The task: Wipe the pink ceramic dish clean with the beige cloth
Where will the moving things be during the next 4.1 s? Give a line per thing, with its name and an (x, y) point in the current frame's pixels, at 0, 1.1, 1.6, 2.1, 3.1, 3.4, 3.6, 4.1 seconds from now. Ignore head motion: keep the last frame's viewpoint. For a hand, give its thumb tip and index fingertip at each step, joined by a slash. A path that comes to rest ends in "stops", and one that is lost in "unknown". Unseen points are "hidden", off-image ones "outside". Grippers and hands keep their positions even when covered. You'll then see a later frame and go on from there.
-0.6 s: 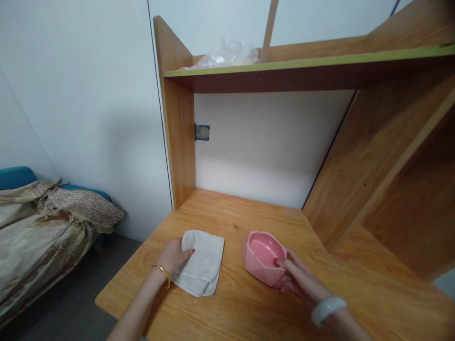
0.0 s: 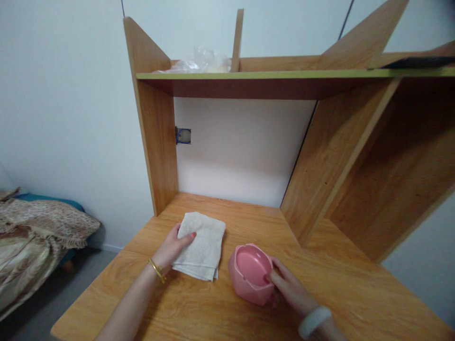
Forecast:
pink faceted ceramic dish: (252, 274) (246, 274) (241, 285) (249, 253) (242, 251) (235, 243) (244, 241) (244, 252)
light beige cloth: (200, 245) (298, 279) (257, 263) (271, 261) (261, 274) (249, 256) (261, 256) (264, 273)
left hand: (198, 233)/(193, 227) (245, 269)/(239, 246) (247, 311)/(244, 254) (243, 270)/(234, 226) (237, 245)/(238, 222) (231, 222)/(247, 234) (236, 225)/(253, 232) (249, 284)/(235, 219)
right hand: (263, 274)/(258, 257) (311, 266)/(297, 255) (248, 294)/(246, 278) (248, 261)/(246, 257) (248, 276)/(237, 241) (237, 275)/(232, 260) (245, 262)/(242, 246) (256, 275)/(239, 241)

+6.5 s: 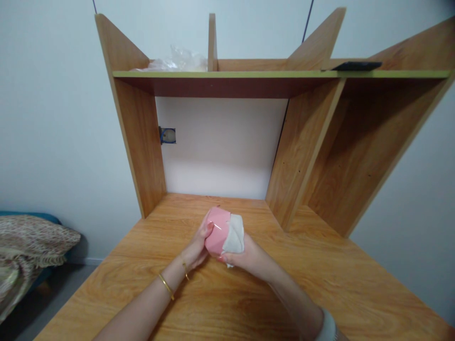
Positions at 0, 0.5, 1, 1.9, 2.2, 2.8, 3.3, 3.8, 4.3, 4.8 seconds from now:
pink faceted ceramic dish: (218, 231) (227, 234) (215, 241) (218, 241) (230, 237) (219, 239) (226, 239) (218, 243) stops
light beige cloth: (235, 236) (246, 238) (230, 246) (234, 243) (252, 241) (236, 241) (246, 243) (235, 245) stops
left hand: (213, 224)/(220, 212) (220, 240)/(224, 215) (214, 221)/(229, 225) (210, 221)/(235, 234) (226, 249)/(221, 209) (211, 221)/(236, 234) (228, 247)/(223, 214) (213, 222)/(234, 232) (211, 221)/(237, 234) (212, 221)/(237, 238)
right hand: (220, 260)/(215, 234) (230, 250)/(225, 233) (215, 272)/(208, 243) (221, 264)/(215, 242) (240, 244)/(232, 228) (224, 260)/(219, 247) (231, 263)/(223, 239) (225, 262)/(216, 249) stops

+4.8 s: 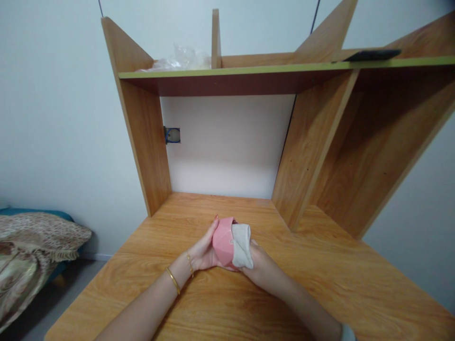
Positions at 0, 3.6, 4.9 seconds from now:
pink faceted ceramic dish: (224, 242) (224, 242) (235, 238)
light beige cloth: (242, 245) (241, 245) (252, 243)
left hand: (217, 220)/(242, 237) (218, 219)/(236, 228) (234, 233)/(239, 227)
right hand: (229, 262)/(221, 249) (232, 260)/(227, 247) (237, 265)/(231, 235)

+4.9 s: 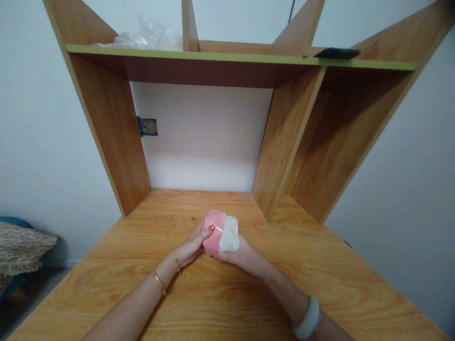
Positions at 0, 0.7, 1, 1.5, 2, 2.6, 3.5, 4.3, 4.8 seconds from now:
light beige cloth: (230, 235) (233, 227) (223, 236) (224, 233) (222, 241) (223, 240) (234, 229) (235, 228) (230, 234)
left hand: (213, 227)/(219, 220) (207, 228)/(216, 212) (203, 216)/(219, 219) (201, 215)/(222, 223) (204, 218)/(223, 228) (205, 218)/(223, 229) (214, 237)/(204, 206) (200, 220)/(221, 218) unknown
right hand: (214, 258)/(209, 229) (216, 239)/(213, 223) (213, 257)/(203, 241) (205, 254)/(207, 227) (210, 264)/(200, 243) (207, 262)/(203, 242) (218, 245)/(214, 224) (217, 243)/(217, 226) (212, 257)/(210, 232)

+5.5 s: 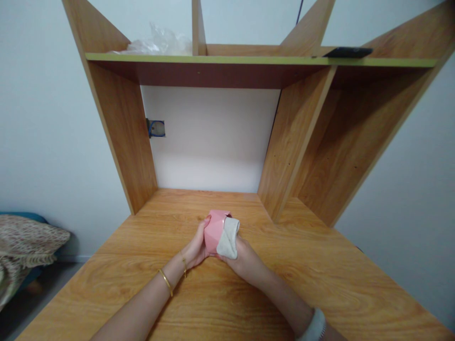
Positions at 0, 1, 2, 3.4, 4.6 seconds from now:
light beige cloth: (229, 238) (234, 234) (230, 234) (237, 231) (234, 226)
left hand: (209, 218)/(225, 223) (214, 227)/(221, 215) (208, 217)/(230, 223) (217, 228)/(213, 207) (215, 214)/(222, 210)

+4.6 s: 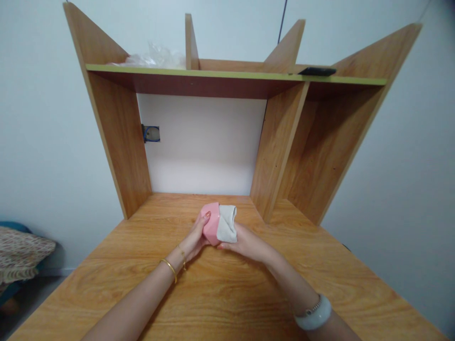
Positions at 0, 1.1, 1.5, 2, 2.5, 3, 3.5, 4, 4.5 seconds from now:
light beige cloth: (227, 224) (233, 227) (220, 231) (230, 230) (224, 233) (219, 227) (219, 225) (221, 228) (230, 211)
left hand: (209, 214)/(216, 210) (214, 228)/(209, 206) (202, 213)/(218, 217) (208, 219)/(219, 215) (204, 216)/(224, 222) (203, 215)/(223, 218) (203, 213)/(218, 211) (201, 211)/(214, 210) (207, 215)/(221, 214)
right hand: (218, 247)/(212, 227) (219, 234)/(216, 224) (213, 246)/(207, 229) (220, 239)/(217, 239) (226, 239)/(224, 243) (220, 228)/(215, 227) (221, 225)/(220, 229) (225, 233)/(218, 237) (220, 225)/(218, 226)

